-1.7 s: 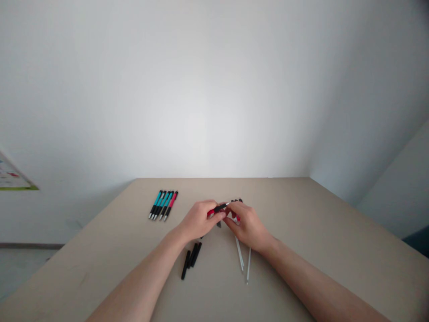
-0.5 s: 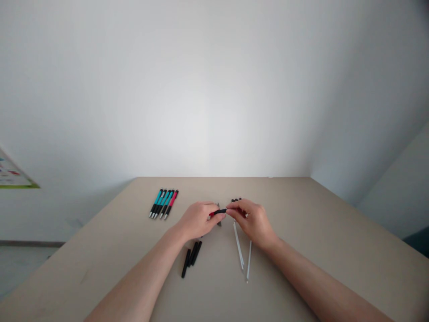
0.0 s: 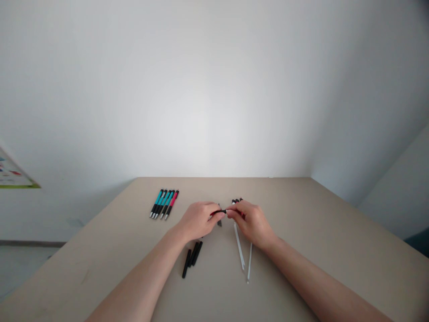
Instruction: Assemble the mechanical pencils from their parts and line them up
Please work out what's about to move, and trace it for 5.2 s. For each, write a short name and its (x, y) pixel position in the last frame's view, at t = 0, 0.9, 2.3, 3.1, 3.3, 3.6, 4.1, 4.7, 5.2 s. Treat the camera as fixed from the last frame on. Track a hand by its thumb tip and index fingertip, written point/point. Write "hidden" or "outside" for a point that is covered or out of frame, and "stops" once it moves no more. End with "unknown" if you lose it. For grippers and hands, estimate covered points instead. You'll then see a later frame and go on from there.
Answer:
red pencil with black grip: (217, 212) (217, 212) (220, 209) (220, 211) (221, 210) (220, 206) (218, 196) (214, 200) (206, 197)
small metal cone tip: (227, 211) (228, 212) hidden hidden hidden hidden hidden hidden (214, 216)
left hand: (223, 214)/(221, 218) (224, 215)/(225, 213) (220, 211)/(216, 218) (220, 214)/(219, 217) (220, 212)/(219, 213) (218, 206)/(218, 209) (208, 192)/(200, 184) (211, 192)/(204, 184) (207, 190)/(198, 183)
right hand: (229, 211)/(227, 216) (229, 211)/(231, 219) (236, 204)/(244, 218) (236, 205)/(244, 219) (236, 204)/(245, 219) (237, 202)/(246, 219) (237, 202)/(239, 224) (224, 216)/(223, 229) (227, 210)/(224, 224)

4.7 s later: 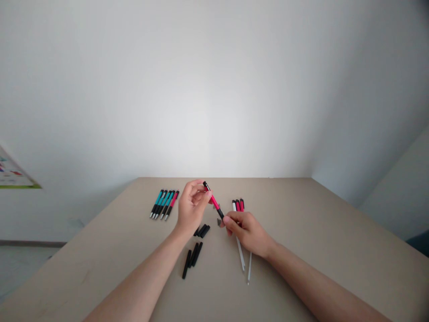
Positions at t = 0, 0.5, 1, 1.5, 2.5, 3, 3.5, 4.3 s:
red pencil with black grip: (214, 200) (206, 198) (186, 191) (187, 195) (187, 196) (181, 196) stops
left hand: (211, 193)/(204, 184) (207, 191)/(198, 183) (186, 196)/(187, 193) (188, 198)/(187, 200) (183, 200)/(183, 201) (177, 199)/(176, 201) (178, 199)/(173, 199) (175, 198)/(169, 193)

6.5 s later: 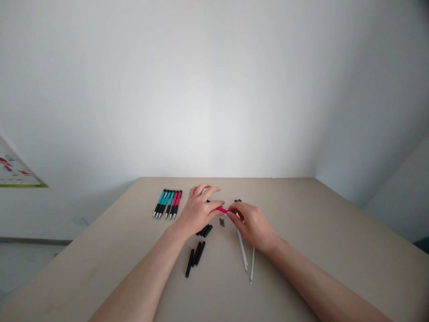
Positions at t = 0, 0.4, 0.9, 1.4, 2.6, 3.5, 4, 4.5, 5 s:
red pencil barrel: (219, 208) (215, 199) (216, 197) (213, 197) (224, 209) (215, 204) (222, 213) (220, 208) (220, 208)
thin white refill tube: (253, 265) (253, 265) (253, 265) (253, 257) (245, 207) (258, 197) (242, 203) (236, 208) (234, 207)
left hand: (222, 211)/(225, 205) (210, 203)/(216, 203) (212, 201)/(222, 195) (214, 200)/(217, 200) (223, 210)/(231, 212) (220, 206)/(221, 208) (223, 213)/(227, 213) (226, 207)/(229, 209) (227, 210)/(231, 206)
right hand: (230, 212)/(229, 216) (235, 210)/(231, 212) (246, 225)/(242, 227) (263, 249)/(255, 255) (243, 210)/(241, 210) (251, 200)/(244, 205) (240, 202)/(233, 208) (232, 209)/(232, 216) (232, 207)/(231, 213)

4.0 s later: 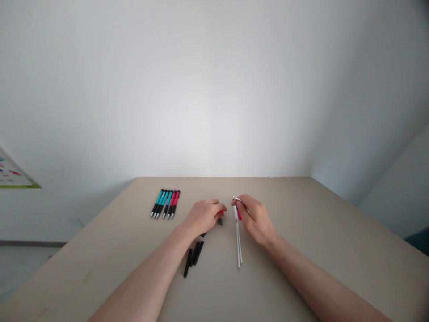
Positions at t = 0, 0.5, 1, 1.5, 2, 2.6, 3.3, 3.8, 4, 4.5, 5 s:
thin white refill tube: (241, 203) (236, 207) (233, 207) (240, 199) (243, 202) (234, 205) (224, 198) (223, 198) (222, 200) (225, 204) (225, 205)
small metal spring: (222, 222) (222, 222) (222, 222) (222, 222) (222, 222) (222, 222) (222, 222) (225, 218) (231, 209) (234, 203) (230, 205)
left hand: (222, 212)/(226, 213) (225, 207)/(228, 209) (227, 209)/(230, 205) (227, 209)/(231, 210) (226, 209)/(228, 214) (226, 208)/(226, 214) (218, 201)/(221, 204) (216, 202)/(216, 209) (216, 203)/(214, 212) (219, 206)/(214, 216) (220, 206)/(217, 217)
right hand: (239, 202)/(232, 208) (231, 208)/(231, 215) (231, 207)/(230, 213) (237, 202)/(233, 211) (247, 203)/(239, 209) (233, 206)/(233, 210) (224, 226)/(221, 217) (226, 220)/(224, 217) (233, 210)/(230, 208) (237, 200)/(238, 204) (234, 202)/(234, 206)

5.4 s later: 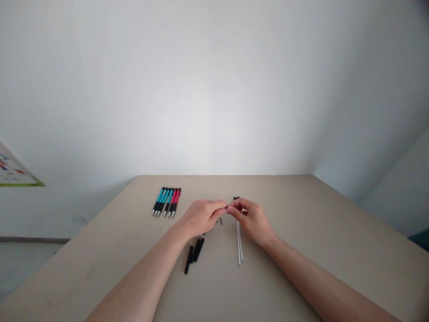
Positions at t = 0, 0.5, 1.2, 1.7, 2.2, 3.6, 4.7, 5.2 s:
thin white refill tube: (223, 200) (220, 197) (219, 197) (218, 198) (224, 203) (219, 209) hidden hidden
small metal spring: (227, 207) (222, 196) (222, 197) (220, 197) (227, 202) hidden hidden hidden
black plastic tube: (200, 250) (200, 250) (211, 259) (225, 216) (241, 197) (232, 207) (231, 210) (230, 212)
left hand: (224, 209)/(225, 215) (215, 200)/(215, 205) (215, 200)/(215, 206) (214, 200)/(214, 207) (219, 204)/(217, 214) (219, 214)/(223, 213) (216, 214)/(222, 206) (224, 215)/(225, 213)
right hand: (229, 207)/(229, 212) (227, 217)/(223, 217) (216, 257)/(210, 260) (230, 216)/(225, 218) (242, 199)/(239, 199) (231, 208)/(228, 208) (230, 212)/(226, 210) (229, 213)/(225, 213)

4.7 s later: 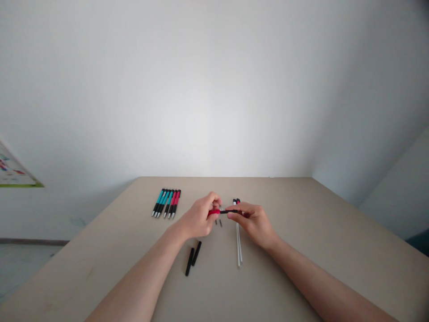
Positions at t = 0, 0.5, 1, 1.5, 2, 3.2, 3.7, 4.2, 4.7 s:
red pencil barrel: (214, 212) (214, 215) (214, 213) (213, 214) hidden hidden (200, 193) (204, 194) hidden
black plastic tube: (229, 212) (228, 214) (227, 213) (225, 214) (225, 213) (229, 210) (206, 189) (211, 190) (214, 196)
black rubber grip: hidden hidden hidden hidden hidden hidden (207, 231) (216, 237) (231, 207)
left hand: (215, 216)/(220, 208) (222, 217)/(223, 215) (223, 216)/(226, 213) (221, 213)/(221, 220) (223, 214)/(219, 222) (225, 210)/(224, 214) (207, 191)/(207, 193) (209, 192)/(206, 203) (213, 197)/(208, 210)
right hand: (229, 213)/(225, 211) (227, 215)/(224, 215) (229, 213)/(229, 218) (229, 213)/(229, 218) (228, 213)/(232, 222) (230, 212)/(229, 217) (220, 243)/(206, 234) (219, 238)/(211, 239) (232, 209)/(231, 208)

